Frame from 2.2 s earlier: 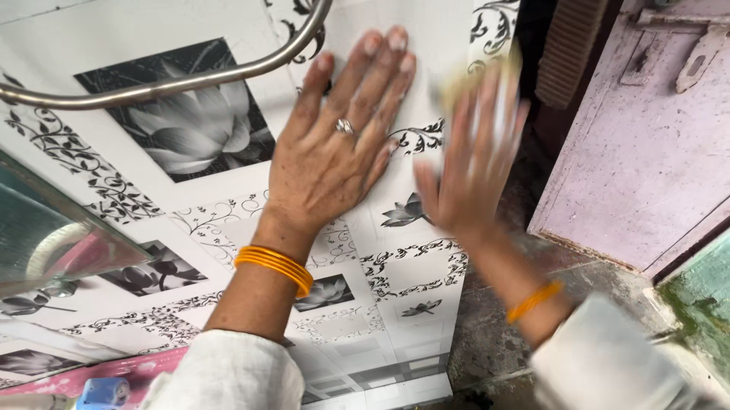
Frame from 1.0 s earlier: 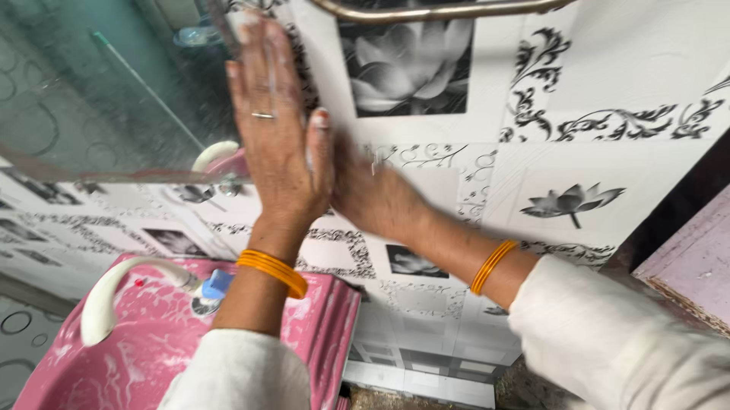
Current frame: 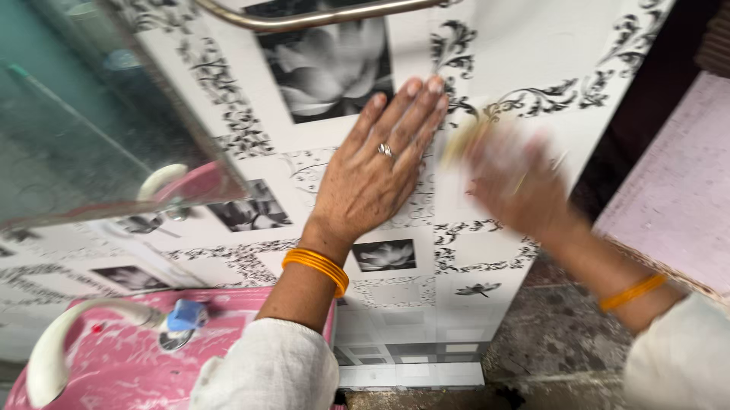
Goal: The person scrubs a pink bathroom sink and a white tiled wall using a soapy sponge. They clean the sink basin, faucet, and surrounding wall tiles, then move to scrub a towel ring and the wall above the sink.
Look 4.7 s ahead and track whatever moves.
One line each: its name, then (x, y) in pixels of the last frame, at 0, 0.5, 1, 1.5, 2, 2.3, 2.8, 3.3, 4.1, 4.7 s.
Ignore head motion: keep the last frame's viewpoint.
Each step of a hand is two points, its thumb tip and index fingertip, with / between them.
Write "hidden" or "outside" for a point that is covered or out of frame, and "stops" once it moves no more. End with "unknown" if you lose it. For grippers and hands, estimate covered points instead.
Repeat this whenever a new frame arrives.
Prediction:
yellow soapy sponge: (469, 140) (472, 248) (416, 146) outside (270, 85) (292, 134) (251, 234) (247, 262) (316, 202) (449, 136)
left hand: (404, 152)/(443, 97) (464, 153)/(510, 100) (429, 142)/(401, 61) (293, 105)/(198, 22) (344, 104)/outside (262, 163)/(187, 68) (177, 290)/(167, 231) (165, 290)/(167, 270) (289, 251)/(264, 208) (426, 180)/(429, 110)
right hand: (463, 180)/(467, 137) (461, 278)/(470, 245) (399, 202)/(401, 154) (255, 80)/(213, 9) outside (324, 190)/(299, 146) (291, 259)/(251, 238) (288, 264)/(254, 253) (351, 215)/(334, 199) (448, 179)/(440, 165)

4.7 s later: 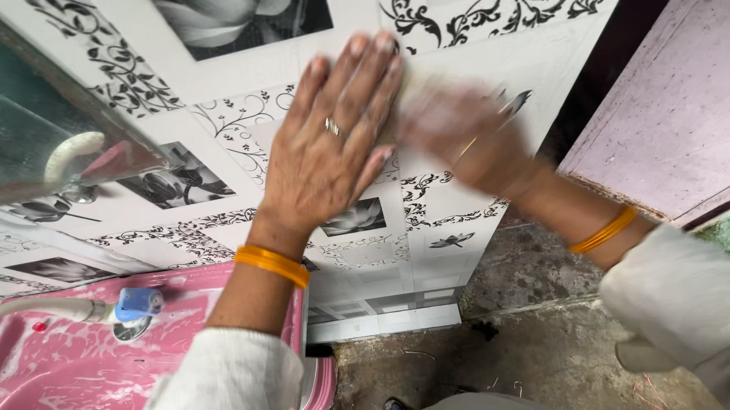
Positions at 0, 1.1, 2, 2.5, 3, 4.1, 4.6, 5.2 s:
yellow soapy sponge: (420, 91) (464, 112) outside outside outside hidden hidden hidden
left hand: (393, 149)/(394, 59) (414, 140)/(429, 59) unknown
right hand: (419, 143)/(409, 127) (421, 168)/(452, 111) outside (100, 25)/outside (422, 66)/outside unknown

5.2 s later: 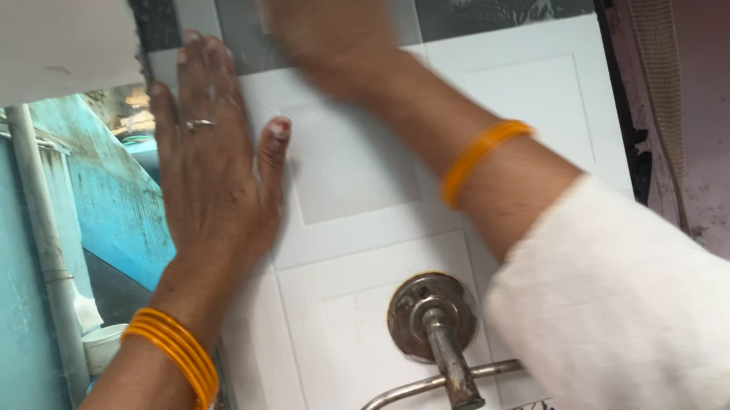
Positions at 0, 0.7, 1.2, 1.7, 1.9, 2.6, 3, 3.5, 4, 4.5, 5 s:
yellow soapy sponge: hidden outside outside outside outside (454, 12) (489, 28) (472, 71) (491, 191) (477, 375) outside
left hand: (286, 122)/(215, 41) (295, 139)/(231, 60) (285, 136)/(212, 56) (295, 132)/(226, 57) (290, 130)/(221, 60) (305, 182)/(260, 100) (386, 242)/(373, 157) (414, 256)/(414, 182) (408, 302)/(408, 222) outside/(363, 342) outside
right hand: (279, 12)/(292, 19) outside outside outside outside (414, 100)/(431, 21) (436, 116)/(443, 37) (451, 151)/(463, 72) (475, 274)/(494, 204) outside/(476, 394) outside

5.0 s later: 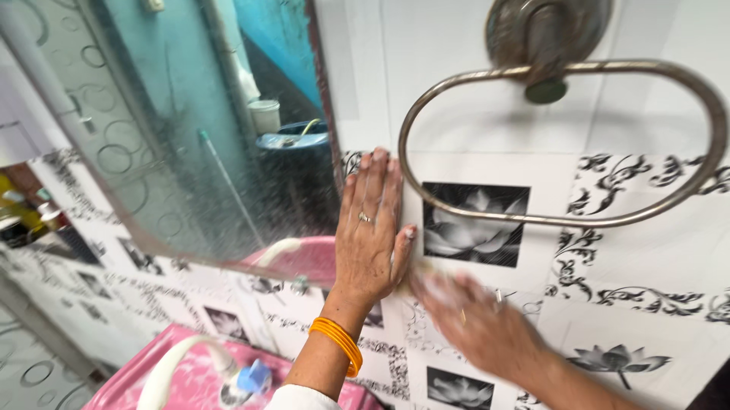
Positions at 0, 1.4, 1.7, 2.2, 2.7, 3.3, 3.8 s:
yellow soapy sponge: (419, 278) (253, 304) (261, 319) (294, 298) (413, 302) (579, 287) (483, 286)
left hand: (413, 220)/(388, 161) (247, 329)/(247, 317) (243, 332)/(247, 323) (265, 324)/(257, 309) (366, 313)/(336, 273) (486, 316)/(502, 274) (443, 302)/(431, 255)
right hand: (440, 322)/(422, 290) (278, 327)/(247, 304) (289, 342)/(273, 325) (334, 328)/(303, 306) (433, 344)/(411, 318) (586, 325)/(564, 303) (505, 335)/(477, 304)

